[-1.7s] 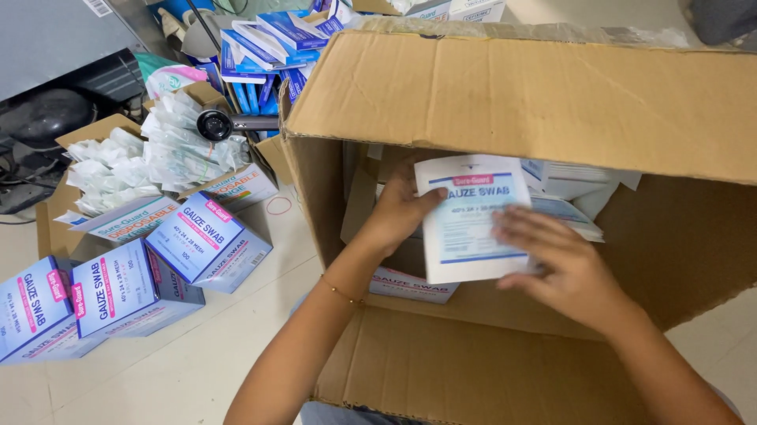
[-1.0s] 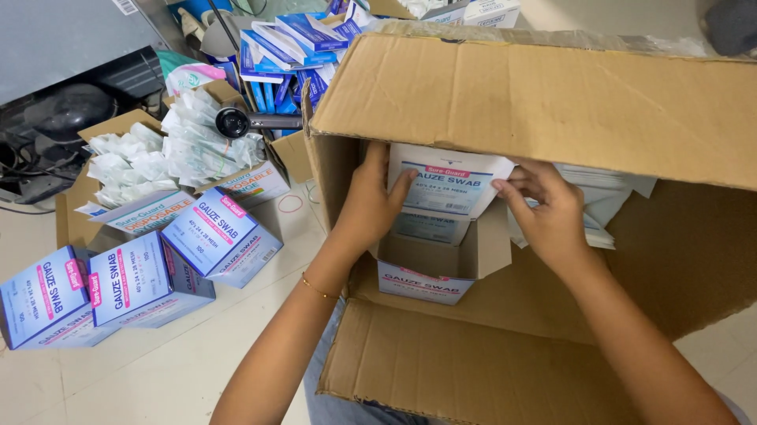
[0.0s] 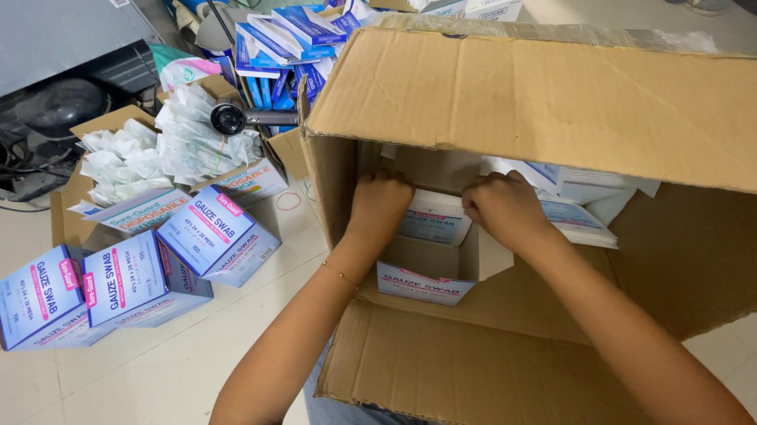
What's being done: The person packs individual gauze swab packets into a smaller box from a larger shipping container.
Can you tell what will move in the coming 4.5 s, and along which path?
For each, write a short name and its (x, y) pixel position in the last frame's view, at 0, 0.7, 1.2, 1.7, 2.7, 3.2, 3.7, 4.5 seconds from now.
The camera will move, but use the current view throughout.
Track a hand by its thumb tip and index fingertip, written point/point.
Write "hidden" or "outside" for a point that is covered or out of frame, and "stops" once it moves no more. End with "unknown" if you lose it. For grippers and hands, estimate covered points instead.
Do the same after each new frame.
white gauze swab packet: (535, 172) (519, 169) (491, 190) (446, 201) (435, 186) (430, 215) stops
left hand: (395, 193)/(398, 191) (418, 214)/(419, 211) (445, 180)/(454, 183) (413, 181)/(404, 139) (409, 181)/(400, 156) (394, 193)/(401, 191) (396, 199)/(400, 199) (396, 204)/(397, 206)
right hand: (468, 212)/(471, 209) (540, 185)/(538, 172) (536, 208)/(525, 207) (503, 193)/(515, 152) (495, 182)/(489, 167) (471, 207)/(472, 202) (464, 215)/(468, 211) (464, 223)/(469, 218)

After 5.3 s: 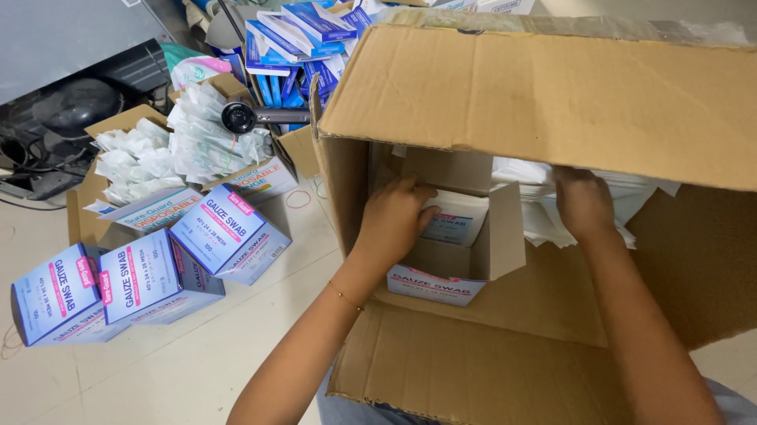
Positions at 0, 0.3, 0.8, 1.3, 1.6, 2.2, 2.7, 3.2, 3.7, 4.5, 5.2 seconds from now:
white gauze swab packet: (566, 177) (575, 178) (473, 199) (448, 183) (437, 209) (441, 221) (444, 226) (444, 226) (444, 226) (444, 226) hidden
white gauze swab packet: hidden hidden hidden hidden hidden (545, 175) (547, 172) (549, 175) (567, 179) (569, 185) (483, 218)
left hand: (435, 212)/(433, 198) (463, 194)/(467, 194) (434, 195)/(440, 174) (406, 176)/(396, 135) (409, 181)/(415, 171) (405, 198)/(409, 202) (445, 238)/(445, 229) (463, 279)/(463, 272) (464, 276)/(465, 268) (470, 277)/(470, 267) (444, 210)/(434, 163)
right hand: (555, 180)/(555, 174) (578, 174)/(584, 176) (515, 188)/(535, 154) (503, 179)/(516, 154) (495, 186)/(496, 177) (474, 218)/(480, 213) (552, 170)/(555, 172) (567, 193)/(570, 198) (599, 211)/(592, 209) (610, 207)/(607, 206) (540, 228)/(557, 169)

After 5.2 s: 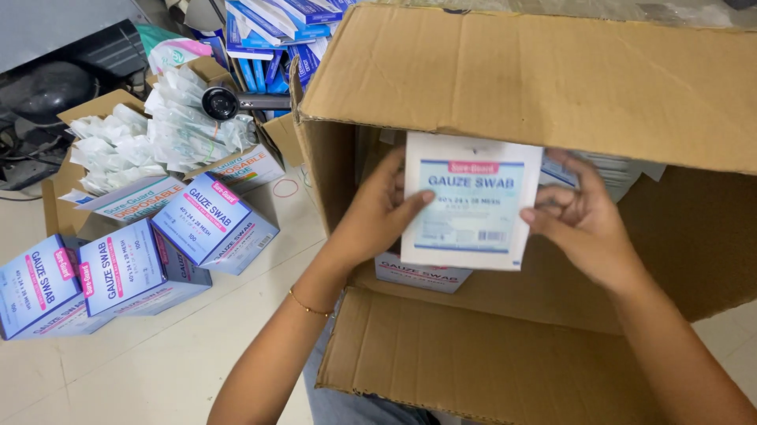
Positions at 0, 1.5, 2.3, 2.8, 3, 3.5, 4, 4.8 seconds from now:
white gauze swab packet: (468, 202) (428, 205) (421, 212) (421, 212) (421, 212) (421, 212) hidden hidden
white gauze swab packet: hidden (555, 171) (560, 171) (494, 208) (468, 215) (436, 177) (431, 206) (434, 211)
left hand: (432, 197)/(423, 149) (396, 188)/(399, 191) (446, 224)/(446, 213) (456, 198)/(449, 169) (428, 197)/(430, 164) (394, 173)/(389, 132) (390, 186)/(397, 180) (395, 201)/(394, 200)
right hand: (529, 215)/(546, 155) (471, 200)/(470, 196) (576, 181)/(573, 169) (507, 267)/(501, 238) (516, 220)/(530, 167) (494, 178)/(505, 148) (480, 191)/(482, 183) (474, 199)/(473, 193)

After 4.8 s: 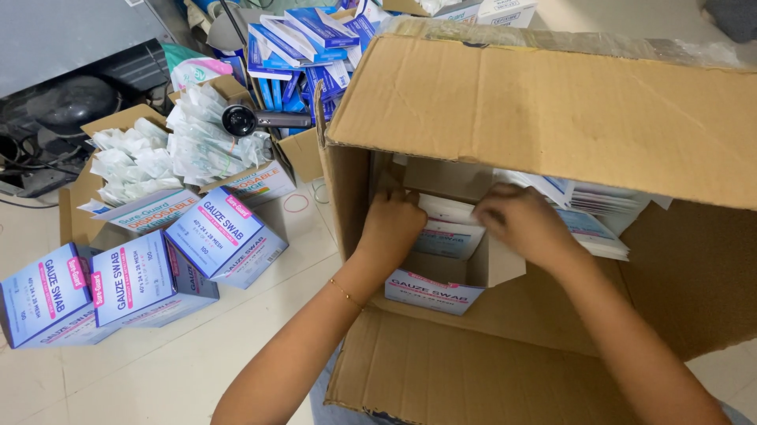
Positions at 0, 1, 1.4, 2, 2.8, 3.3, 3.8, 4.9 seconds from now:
white gauze swab packet: (544, 185) (578, 192) (581, 193) (467, 235) (452, 203) (447, 222) (446, 231) (439, 241)
left hand: (406, 219)/(405, 217) (417, 201)/(424, 192) (451, 199)/(447, 187) (429, 211)/(435, 184) (418, 201)/(404, 162) (405, 194)/(413, 182) (402, 203)/(408, 201) (455, 296)/(446, 280)
right hand: (484, 220)/(483, 213) (561, 202)/(574, 200) (587, 200)/(580, 187) (538, 223)/(543, 189) (514, 198)/(513, 187) (494, 207)/(491, 197) (479, 223)/(483, 220) (560, 196)/(568, 194)

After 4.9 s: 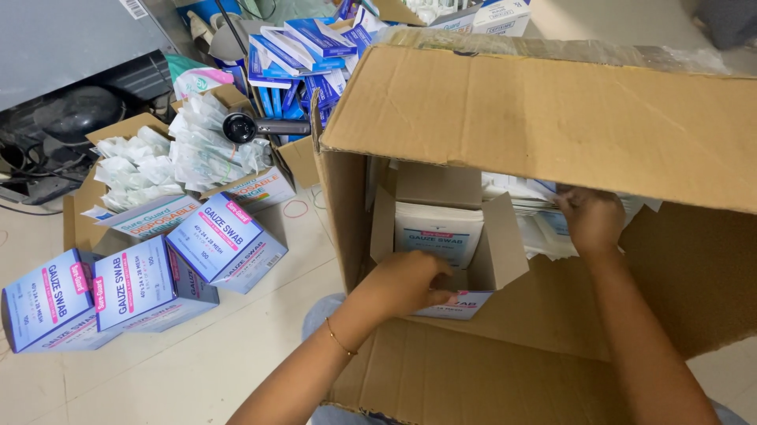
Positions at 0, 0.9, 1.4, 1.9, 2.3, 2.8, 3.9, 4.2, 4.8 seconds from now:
white gauze swab packet: (546, 189) (457, 201) (441, 231) (439, 237) (440, 245) (440, 245) (440, 245) (440, 245) hidden
white gauze swab packet: hidden hidden (551, 189) (551, 189) (542, 188) (554, 188) (446, 207) (438, 214) (429, 245)
left hand: (453, 298)/(444, 283) (420, 203)/(420, 191) (407, 204)/(413, 195) (403, 213)/(405, 218) (406, 230)/(415, 226) (449, 226)/(442, 219) (416, 201)/(411, 152) (410, 206)/(413, 165) (411, 212)/(414, 214)
right hand: (559, 199)/(566, 197) (510, 191)/(519, 167) (493, 208)/(493, 197) (471, 229)/(474, 225) (542, 207)/(551, 173) (576, 190)/(576, 184) (511, 188)/(521, 172) (502, 193)/(507, 175) (476, 226)/(479, 219)

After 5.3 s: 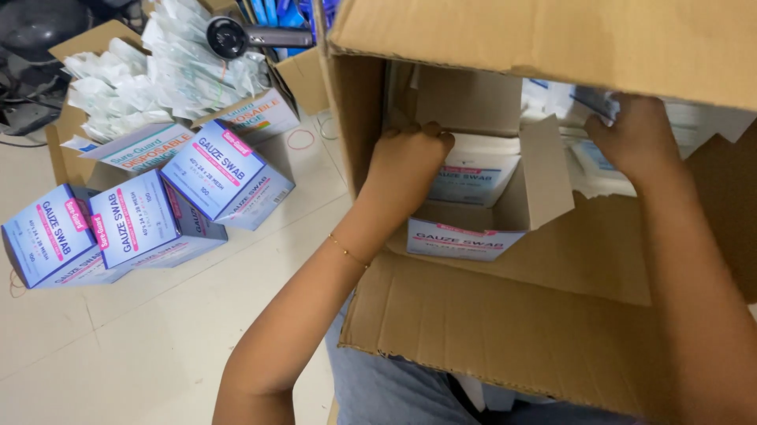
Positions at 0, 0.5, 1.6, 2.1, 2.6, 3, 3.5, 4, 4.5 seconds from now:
white gauze swab packet: (584, 102) (595, 110) (530, 143) (487, 118) (472, 146) (460, 171) (466, 171) (466, 171) hidden
white gauze swab packet: hidden hidden (607, 101) (607, 101) (607, 101) (607, 101) (581, 100) (580, 104) (508, 139)
left hand: (428, 154)/(437, 152) (462, 174)/(458, 164) (489, 115)/(484, 95) (442, 109)/(418, 47) (428, 127)/(431, 114) (408, 131)/(409, 136) (407, 139)/(414, 140) (456, 164)/(454, 155) (465, 128)/(466, 108)
right hand: (595, 119)/(603, 92) (614, 128)/(607, 118) (553, 185)/(561, 192) (552, 114)/(577, 87) (539, 124)/(547, 121) (505, 147)/(510, 142) (582, 116)/(590, 89) (609, 117)/(611, 115) (530, 195)/(541, 181)

